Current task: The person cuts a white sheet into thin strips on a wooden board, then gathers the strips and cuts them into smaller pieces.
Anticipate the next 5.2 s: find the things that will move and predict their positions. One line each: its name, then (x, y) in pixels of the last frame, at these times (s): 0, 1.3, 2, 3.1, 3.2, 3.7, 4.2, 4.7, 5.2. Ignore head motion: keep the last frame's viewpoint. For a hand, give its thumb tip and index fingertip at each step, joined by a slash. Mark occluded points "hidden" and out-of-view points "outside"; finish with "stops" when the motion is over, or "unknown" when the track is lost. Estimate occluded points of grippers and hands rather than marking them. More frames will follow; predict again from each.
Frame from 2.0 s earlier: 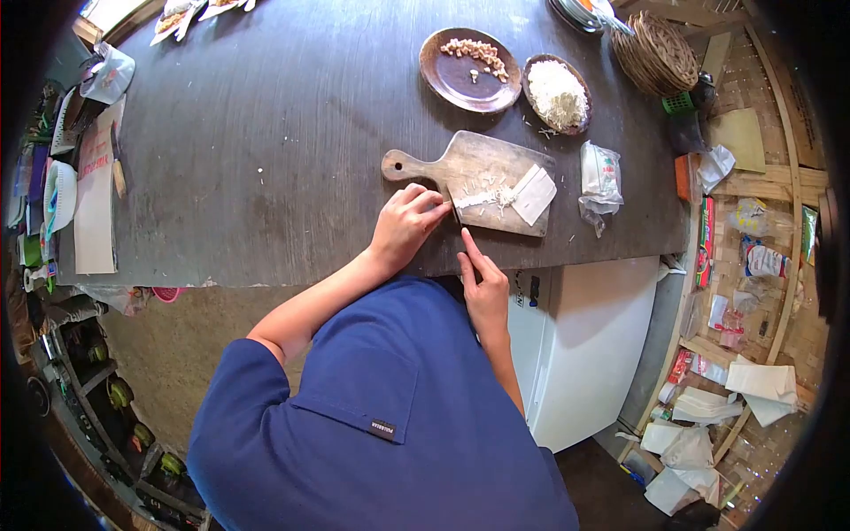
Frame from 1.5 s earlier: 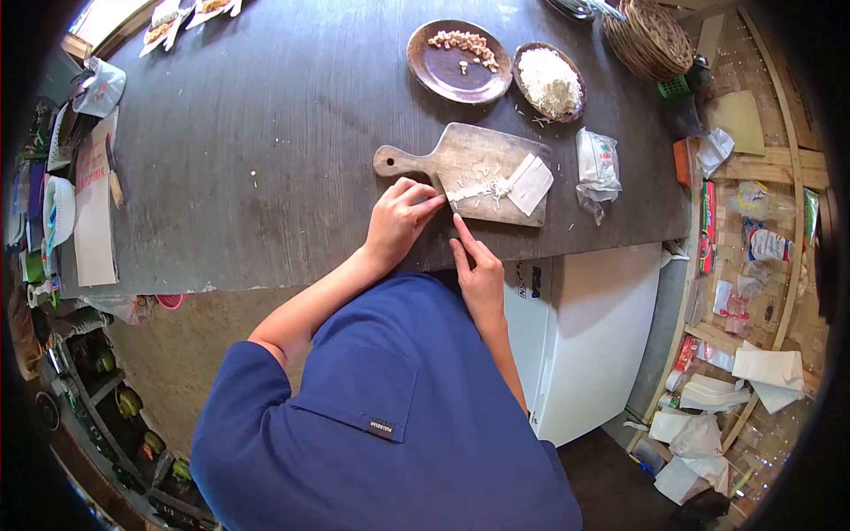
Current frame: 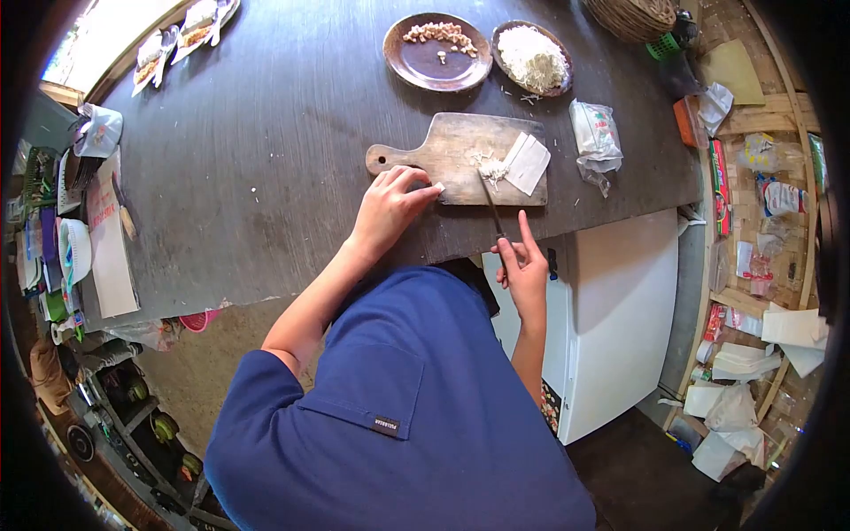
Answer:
short white strip: (440, 187) (472, 186) stops
left hand: (427, 203)/(441, 188) (469, 195)/(470, 184) (464, 196)/(468, 186) stops
right hand: (500, 241)/(520, 211) (496, 245)/(502, 230) (495, 245)/(504, 238) (491, 235)/(499, 234) (491, 237)/(499, 238) (488, 229)/(495, 230) (488, 229)/(496, 231) (489, 235)/(497, 237) (486, 228)/(494, 230)

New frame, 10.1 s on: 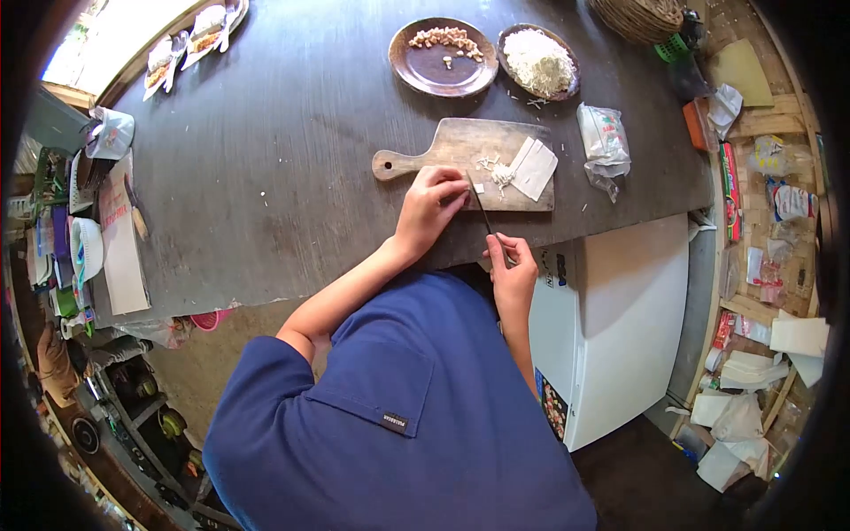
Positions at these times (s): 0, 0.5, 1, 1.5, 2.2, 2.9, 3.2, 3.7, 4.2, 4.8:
small kitchen knife: (487, 224) (514, 218) (530, 226) (545, 248) (531, 237) (509, 218) (473, 232) (519, 229) (510, 222) (508, 222)
long white strip: (522, 154) (522, 154) (522, 154) (518, 146) (508, 125) (437, 170) (427, 140) (479, 189) (481, 180) (478, 180)
pile of white shreds: (501, 173) (504, 169) (513, 173) (513, 173) (513, 173) (515, 162) stops
left hand: (464, 197)/(467, 184) (435, 166)/(439, 150) (518, 150)/(521, 130) (518, 154)/(526, 132) (512, 136)/(512, 102) (449, 168)/(456, 154) (440, 128)/(450, 117) (485, 179)/(496, 159) (476, 193)/(497, 182) (471, 195)/(491, 182)
right hand: (489, 238)/(494, 235) (518, 231)/(517, 229) (530, 249)/(529, 242) (542, 268)/(542, 261) (529, 255)/(529, 247) (504, 233)/(507, 226) (475, 244)/(476, 235) (518, 249)/(520, 240) (507, 250)/(515, 228) (502, 251)/(510, 227)

